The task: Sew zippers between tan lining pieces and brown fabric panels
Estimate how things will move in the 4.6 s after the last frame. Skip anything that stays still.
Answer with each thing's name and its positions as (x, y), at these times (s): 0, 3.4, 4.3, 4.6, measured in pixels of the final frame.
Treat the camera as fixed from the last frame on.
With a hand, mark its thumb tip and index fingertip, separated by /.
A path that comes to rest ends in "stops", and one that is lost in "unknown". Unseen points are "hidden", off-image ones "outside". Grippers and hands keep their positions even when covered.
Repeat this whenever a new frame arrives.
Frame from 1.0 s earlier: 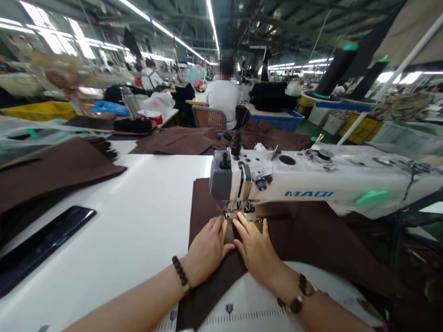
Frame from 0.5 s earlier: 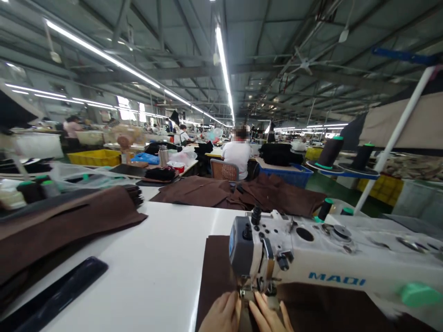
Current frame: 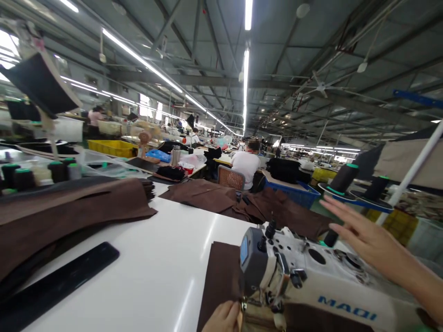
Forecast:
brown fabric panel with zipper: (291, 321) outside outside outside
left hand: (235, 318)/(240, 308) outside/(247, 316) outside/(247, 314) outside/(245, 317)
right hand: (339, 230)/(329, 211) outside outside/(251, 312) outside/(252, 308)

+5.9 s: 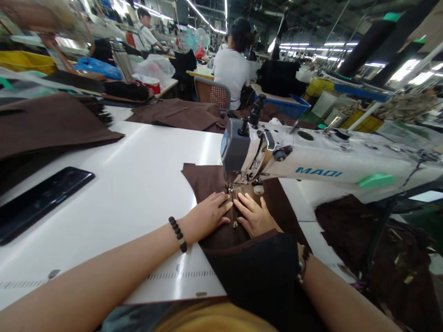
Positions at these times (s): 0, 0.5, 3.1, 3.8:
brown fabric panel with zipper: (246, 242) (245, 238) (272, 244) (256, 241)
left hand: (230, 221)/(233, 204) (230, 221)/(234, 203) (224, 234)/(236, 228) (243, 298)/(238, 298)
right hand: (241, 218)/(232, 202) (240, 218)/(232, 202) (288, 271)/(275, 255) (272, 288)/(257, 265)

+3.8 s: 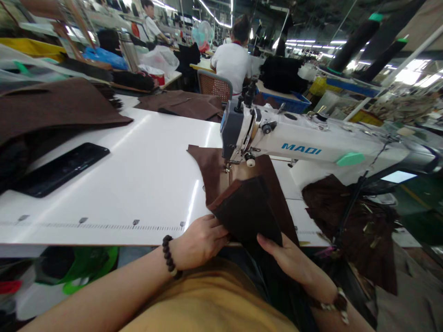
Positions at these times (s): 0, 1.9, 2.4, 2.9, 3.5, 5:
brown fabric panel with zipper: (246, 205) hidden hidden (233, 189) (232, 219) (228, 210)

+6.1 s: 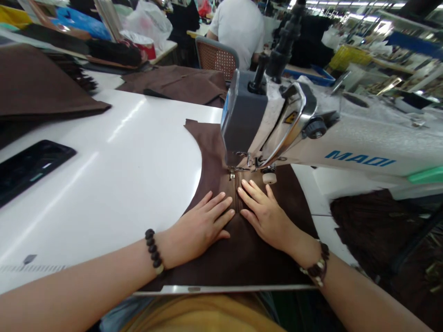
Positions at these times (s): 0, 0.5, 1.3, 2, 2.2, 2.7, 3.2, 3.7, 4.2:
brown fabric panel with zipper: (239, 212) (236, 192) (234, 177) (235, 177) (247, 187) (255, 202) (250, 202) (249, 202) (248, 198)
left hand: (229, 234)/(234, 213) (229, 214)/(234, 196) (228, 192)/(233, 184) (225, 188)/(230, 183) (222, 183)/(225, 179) (236, 202)/(230, 178) (237, 209)/(230, 179) (237, 204)/(229, 177) (237, 199)/(231, 176)
right hand: (244, 209)/(237, 190) (243, 193)/(237, 177) (245, 179)/(240, 183) (245, 176)/(240, 178) (246, 198)/(252, 182) (244, 201)/(244, 196) (241, 197)/(236, 179) (241, 193)/(235, 176) (240, 190)/(235, 174)

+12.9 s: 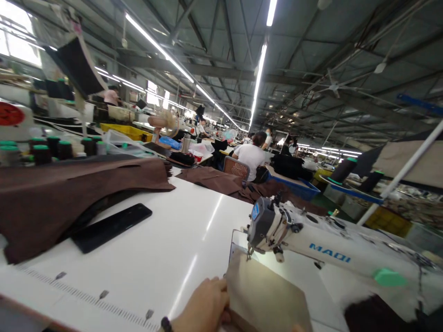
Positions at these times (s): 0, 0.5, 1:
tan lining piece: (267, 297) (267, 303) outside
left hand: (227, 313)/(225, 313) (224, 296)/(219, 297) (249, 301)/(252, 295)

